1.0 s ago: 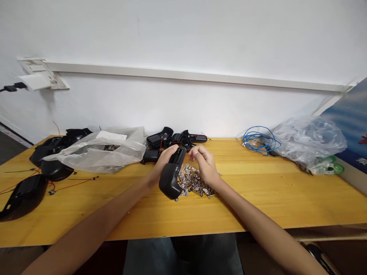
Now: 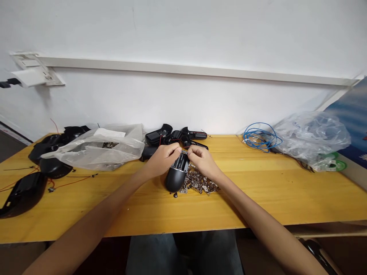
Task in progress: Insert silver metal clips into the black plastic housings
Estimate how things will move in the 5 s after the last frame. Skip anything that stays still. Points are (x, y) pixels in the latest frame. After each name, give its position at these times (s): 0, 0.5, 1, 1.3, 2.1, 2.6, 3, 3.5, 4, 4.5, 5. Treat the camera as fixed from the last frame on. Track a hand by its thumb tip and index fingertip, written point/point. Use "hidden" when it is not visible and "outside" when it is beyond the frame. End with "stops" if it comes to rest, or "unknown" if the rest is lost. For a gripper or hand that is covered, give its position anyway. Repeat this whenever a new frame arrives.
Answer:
black plastic housing: (177, 172) (172, 171) (190, 150) (238, 137) (248, 152) stops
black plastic housing: (192, 143) (192, 143) (192, 143) (192, 143) (192, 146) (203, 129) (189, 140) (180, 137) stops
right hand: (188, 155)/(193, 159) (189, 157)/(184, 144) (200, 154)/(193, 138) (241, 144)/(244, 141) (198, 150)/(203, 136) (205, 133)/(202, 132) (195, 140)/(190, 144) (202, 155)/(201, 154) (202, 145)/(202, 146) (187, 150)/(190, 152) (188, 148)/(190, 151)

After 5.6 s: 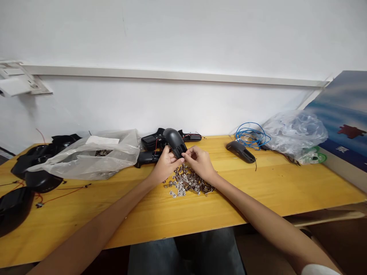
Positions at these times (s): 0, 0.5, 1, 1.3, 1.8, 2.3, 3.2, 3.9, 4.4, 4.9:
black plastic housing: (175, 143) (177, 144) (178, 144) (177, 144) (176, 129) (192, 147) (180, 169) (179, 181) (179, 180) (188, 150)
left hand: (187, 161)/(178, 147) (187, 162)/(180, 148) (187, 163)/(181, 148) (188, 163)/(180, 149) (174, 144)/(172, 135) (177, 151)/(175, 149) (175, 147)/(176, 150) (184, 157)/(184, 158) (184, 156)/(184, 158) (174, 150)/(177, 151)
right hand: (183, 153)/(187, 156) (191, 157)/(189, 154) (189, 160)/(190, 159) (187, 158)/(189, 159) (191, 152)/(189, 152) (194, 144)/(189, 159) (181, 156)/(184, 157) (186, 161)/(187, 166) (185, 160)/(189, 165) (183, 161)/(183, 151)

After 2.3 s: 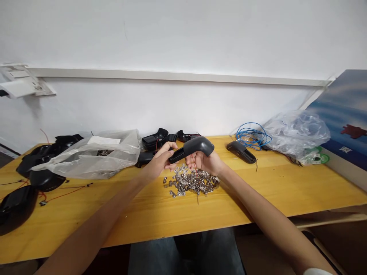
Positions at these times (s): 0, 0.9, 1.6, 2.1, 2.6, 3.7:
black plastic housing: (192, 147) (180, 169) (179, 181) (179, 180) (188, 150) (187, 143)
left hand: (176, 152)/(175, 149) (175, 147)/(176, 150) (184, 157)/(184, 159) (184, 156)/(184, 158) (174, 150)/(177, 152) (187, 166)/(183, 147)
right hand: (194, 144)/(188, 159) (180, 156)/(184, 157) (185, 161)/(187, 166) (185, 160)/(188, 166) (183, 161)/(183, 152) (181, 152)/(182, 150)

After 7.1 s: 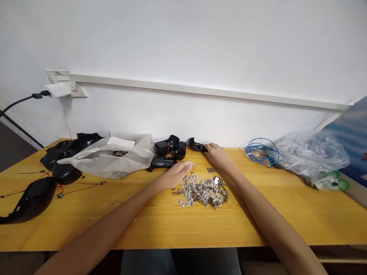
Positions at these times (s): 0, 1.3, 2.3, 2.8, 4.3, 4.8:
black plastic housing: (198, 146) (192, 152) (188, 147) (187, 147) (193, 143) (194, 137)
left hand: (192, 164)/(197, 166) (188, 155)/(188, 158) (194, 162)/(188, 154) (194, 164)/(187, 154) (193, 161)/(187, 150) (181, 145)/(183, 135)
right hand: (205, 152)/(203, 146) (211, 170)/(208, 169) (193, 159)/(193, 160) (192, 160)/(196, 156) (198, 160)/(198, 163) (209, 151)/(207, 151)

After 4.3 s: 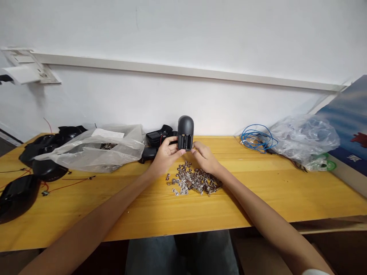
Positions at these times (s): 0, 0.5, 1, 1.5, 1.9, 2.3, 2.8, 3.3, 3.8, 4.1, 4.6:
black plastic housing: (185, 132) (186, 125) (184, 176) (184, 183) (184, 186) (186, 164) (191, 138) (200, 137) (250, 163) (255, 159) (251, 158)
black plastic housing: (158, 135) (158, 135) (158, 135) (158, 135) (158, 135) (158, 135) (158, 135) (158, 135) (160, 134) (158, 135) (171, 131)
left hand: (186, 151)/(180, 140) (172, 135)/(174, 124) (185, 151)/(189, 150) (187, 154)/(188, 155) (188, 157)/(192, 152) (181, 146)/(184, 145) (180, 146)/(182, 145) (178, 148)/(179, 148) (159, 139)/(154, 135) (157, 133)/(154, 131) (163, 133)/(169, 137)
right hand: (192, 150)/(192, 153) (202, 140)/(200, 141) (188, 153)/(190, 165) (185, 160)/(190, 166) (186, 162)/(192, 164) (190, 151)/(190, 154) (189, 145)/(187, 143) (203, 139)/(201, 139) (252, 163)/(249, 156) (259, 160)/(257, 153) (207, 157)/(201, 154)

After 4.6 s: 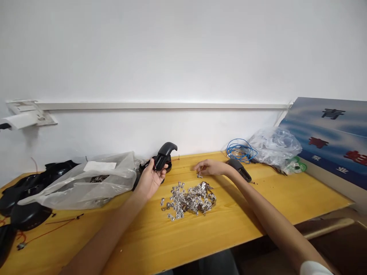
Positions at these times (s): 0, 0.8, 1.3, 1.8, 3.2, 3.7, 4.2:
black plastic housing: (163, 156) (171, 160) (172, 159) (173, 159) (172, 162) stops
left hand: (156, 158)/(162, 161) (178, 172)/(172, 164) (179, 175)/(174, 164) (179, 175)/(175, 164) (178, 175)/(174, 167) stops
right hand: (200, 175)/(195, 173) (191, 165)/(193, 165) (177, 173)/(179, 173) (178, 174)/(180, 173) unknown

